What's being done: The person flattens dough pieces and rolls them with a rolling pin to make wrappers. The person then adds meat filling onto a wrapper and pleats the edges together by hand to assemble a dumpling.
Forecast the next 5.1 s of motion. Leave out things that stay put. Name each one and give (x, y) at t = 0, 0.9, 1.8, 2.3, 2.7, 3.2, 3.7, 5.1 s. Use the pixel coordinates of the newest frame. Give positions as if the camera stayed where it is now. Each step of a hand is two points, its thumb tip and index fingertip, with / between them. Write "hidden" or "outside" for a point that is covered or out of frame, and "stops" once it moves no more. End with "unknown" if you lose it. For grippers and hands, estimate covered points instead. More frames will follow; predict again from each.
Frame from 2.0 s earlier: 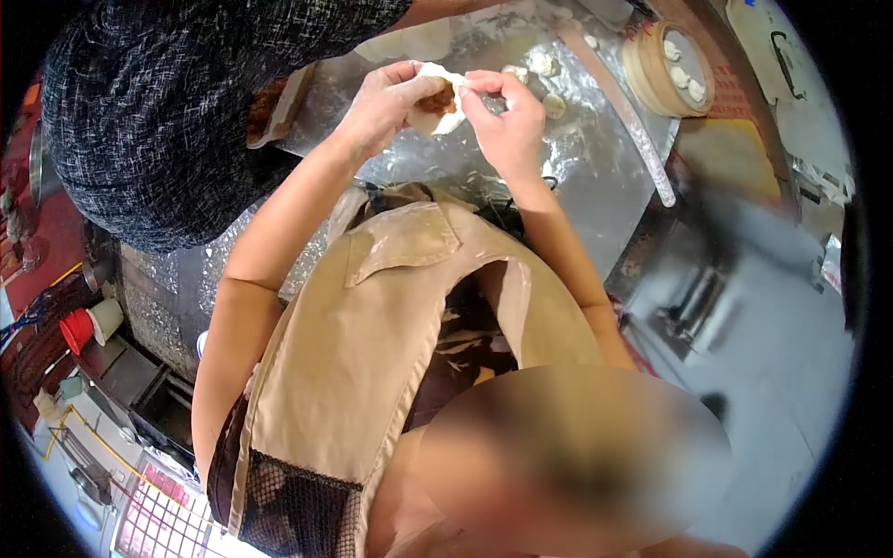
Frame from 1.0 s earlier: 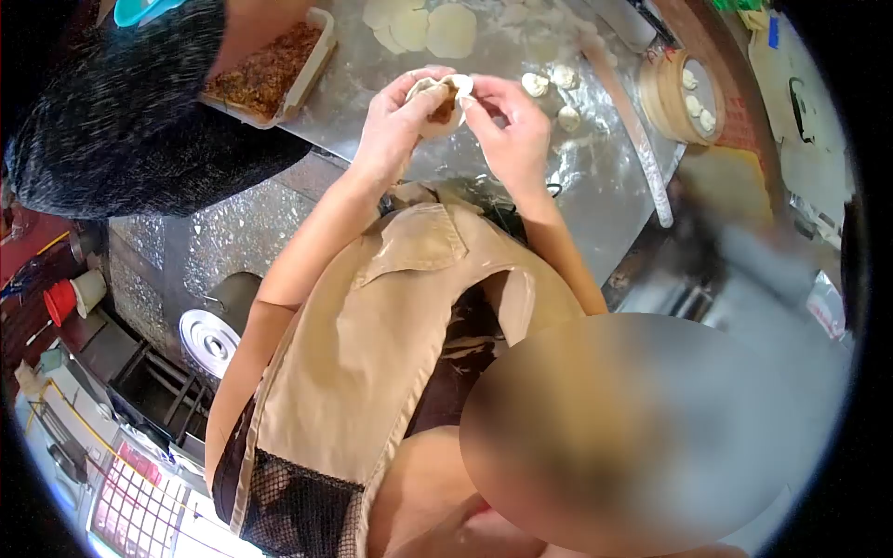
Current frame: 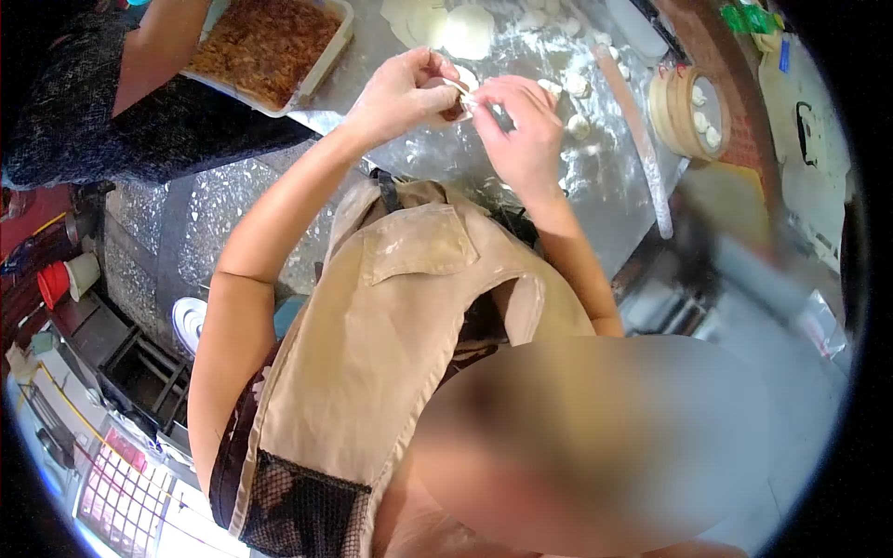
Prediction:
meat-filled dumpling: (455, 100) (431, 90) (454, 103) (483, 100) (479, 104) (476, 111) (461, 116) (286, 131)
left hand: (452, 88)/(450, 81) (430, 80)/(436, 71) (453, 96)/(453, 91) (468, 84)/(485, 72) (466, 97)/(479, 80) (465, 100)/(472, 90) (459, 82)/(479, 104) (264, 116)/(289, 114)
right hand: (479, 105)/(482, 97) (455, 93)/(456, 85) (477, 112)/(480, 102) (499, 112)/(507, 104) (494, 117)/(497, 104) (488, 118)/(489, 108) (491, 120)/(489, 108) (303, 68)/(295, 58)

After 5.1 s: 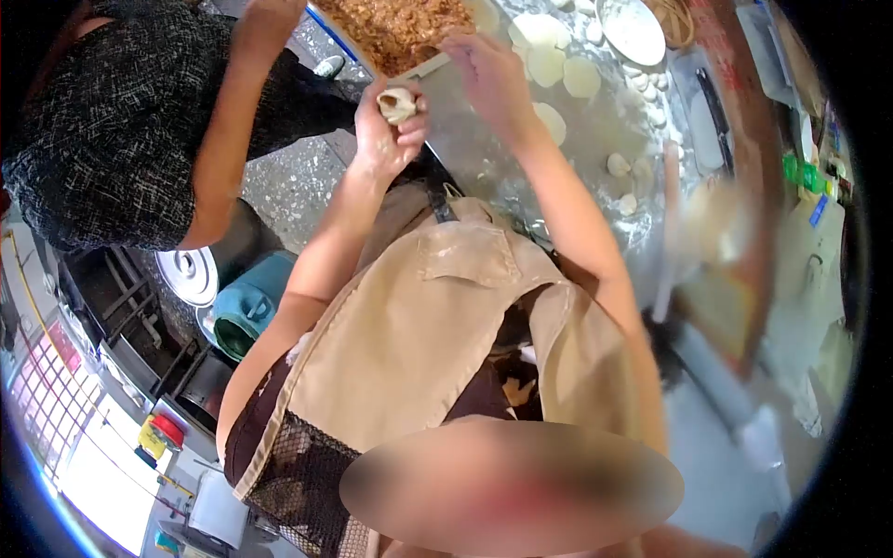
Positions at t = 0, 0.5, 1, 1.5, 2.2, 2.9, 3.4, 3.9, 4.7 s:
meat-filled dumpling: (398, 105) (454, 87) (454, 89) (434, 86) (413, 83) (461, 101) (489, 129) (499, 133) (505, 126)
long metal spoon: hidden (529, 145) (512, 155) (516, 123) (511, 50) (508, 15) (508, 15) (508, 15) hidden
left hand: (379, 78)/(411, 90) (436, 59)/(467, 72) (436, 59)/(467, 77) (408, 52)/(445, 69) (386, 50)/(428, 66) (448, 64)/(486, 88) (493, 85)/(508, 121) (497, 91)/(517, 130) (511, 91)/(522, 130)
right hand: (455, 57)/(452, 43) (553, 181)/(562, 173) (514, 193)/(533, 187) (570, 142)/(551, 134) (566, 76)/(551, 67) (481, 112)/(486, 103) (512, 131)/(517, 131) (515, 140)/(521, 130) (525, 132)/(536, 124)

